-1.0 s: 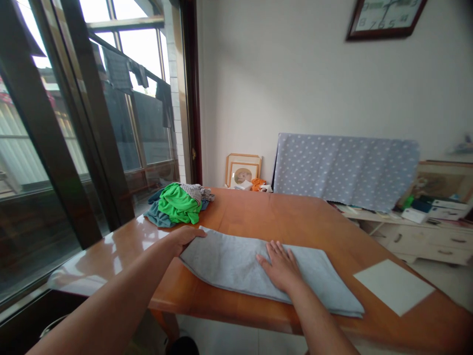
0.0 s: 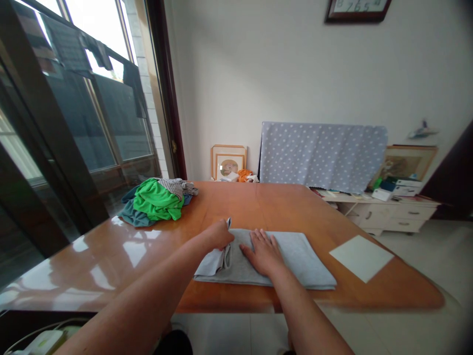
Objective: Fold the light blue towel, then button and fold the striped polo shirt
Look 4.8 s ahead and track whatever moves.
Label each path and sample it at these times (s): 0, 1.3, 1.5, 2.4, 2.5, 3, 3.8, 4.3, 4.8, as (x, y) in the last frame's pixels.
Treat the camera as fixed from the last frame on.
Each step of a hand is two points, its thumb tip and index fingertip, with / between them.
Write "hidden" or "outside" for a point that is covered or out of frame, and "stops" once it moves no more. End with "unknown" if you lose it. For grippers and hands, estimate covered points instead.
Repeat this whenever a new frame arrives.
left hand: (229, 241)/(229, 236) (227, 233)/(232, 230) (238, 247)/(238, 235) (232, 244)/(228, 232) (233, 244)/(228, 232) (240, 247)/(239, 233) (241, 244)/(239, 233) (220, 240)/(223, 230) (224, 246)/(225, 233)

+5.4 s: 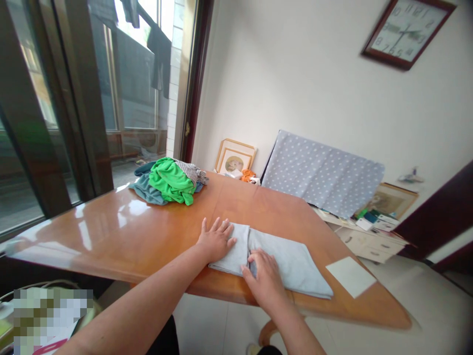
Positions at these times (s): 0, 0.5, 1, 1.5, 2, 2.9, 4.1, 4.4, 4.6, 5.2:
left hand: (236, 239)/(236, 227) (222, 217)/(223, 218) (218, 216)/(222, 216) (237, 222)/(239, 217) (233, 221)/(232, 218) (231, 225)/(229, 226) (244, 237)/(248, 235) (248, 245)/(251, 236) (249, 245)/(251, 235) (250, 250)/(251, 235)
right hand: (245, 267)/(247, 261) (239, 257)/(237, 248) (232, 236)/(240, 228) (232, 236)/(239, 228) (232, 236)/(239, 228) (232, 237)/(238, 228) (259, 231)/(262, 226) (262, 231)/(261, 225) (259, 233)/(256, 229) (259, 253)/(259, 243)

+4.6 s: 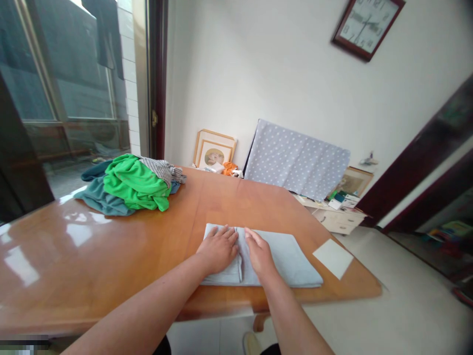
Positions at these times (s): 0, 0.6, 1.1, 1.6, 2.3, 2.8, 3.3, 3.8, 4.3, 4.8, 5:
light blue towel: (259, 257) (257, 258) (253, 257) (254, 257) (247, 255) (239, 256) stops
left hand: (238, 247)/(239, 235) (240, 253)/(240, 236) (243, 260)/(240, 235) (244, 261)/(240, 235) (244, 263)/(241, 236) (245, 264)/(242, 236) unknown
right hand: (248, 234)/(244, 228) (250, 255)/(249, 243) (299, 250)/(304, 250) (291, 245)/(294, 249) (276, 245)/(271, 236) (256, 254)/(252, 242) (262, 232)/(255, 232) (245, 238)/(247, 227) stops

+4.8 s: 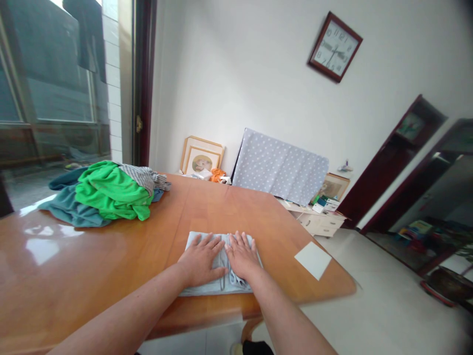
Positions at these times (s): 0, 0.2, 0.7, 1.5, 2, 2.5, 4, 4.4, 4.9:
left hand: (227, 272)/(225, 244) (228, 272)/(225, 244) (228, 271)/(225, 243) (239, 263)/(233, 239) (245, 279)/(238, 249) unknown
right hand: (227, 245)/(230, 235) (226, 245)/(230, 235) (244, 241)/(241, 235) (268, 244)/(261, 240) (260, 259)/(256, 262) (253, 227)/(250, 223) (246, 219)/(247, 229) (231, 241)/(234, 233) (247, 239)/(248, 235)

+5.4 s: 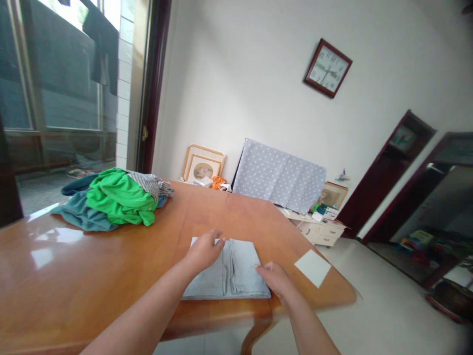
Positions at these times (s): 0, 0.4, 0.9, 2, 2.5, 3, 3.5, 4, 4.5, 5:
light blue towel: (226, 269) (226, 268) (226, 268) (206, 256) (206, 265) (214, 265) (222, 263) stops
left hand: (223, 240)/(223, 236) (221, 275)/(223, 271) (225, 288)/(226, 274) (182, 302)/(186, 316) (198, 235)/(195, 231) (202, 236)/(196, 244) (210, 264)/(214, 246) (208, 268)/(224, 258) (206, 274)/(222, 264) (204, 278)/(224, 265)
right hand: (255, 266)/(265, 278) (257, 272)/(262, 275) (257, 273)/(261, 278) (196, 276)/(198, 272) (221, 288)/(228, 261) (237, 279)/(237, 257) (256, 265)/(252, 263) (244, 287)/(248, 289) (251, 284)/(248, 285) (243, 288)/(238, 291)

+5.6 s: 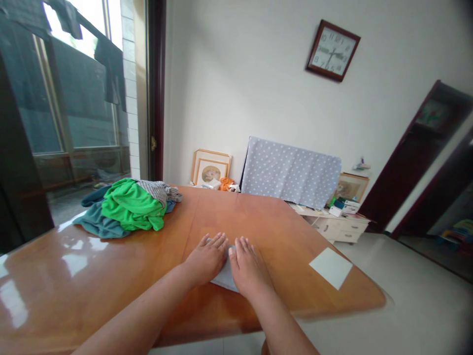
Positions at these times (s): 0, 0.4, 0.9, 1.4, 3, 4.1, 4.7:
left hand: (225, 256)/(231, 243) (224, 263)/(229, 245) (210, 235)/(215, 231) (201, 241)/(207, 237) (208, 248)/(214, 246) (207, 245)/(213, 245) (209, 237)/(211, 245)
right hand: (232, 251)/(236, 240) (228, 262)/(237, 248) (228, 263)/(238, 250) (217, 260)/(226, 243) (220, 259)/(221, 243) (220, 277)/(213, 252) (207, 282)/(210, 255)

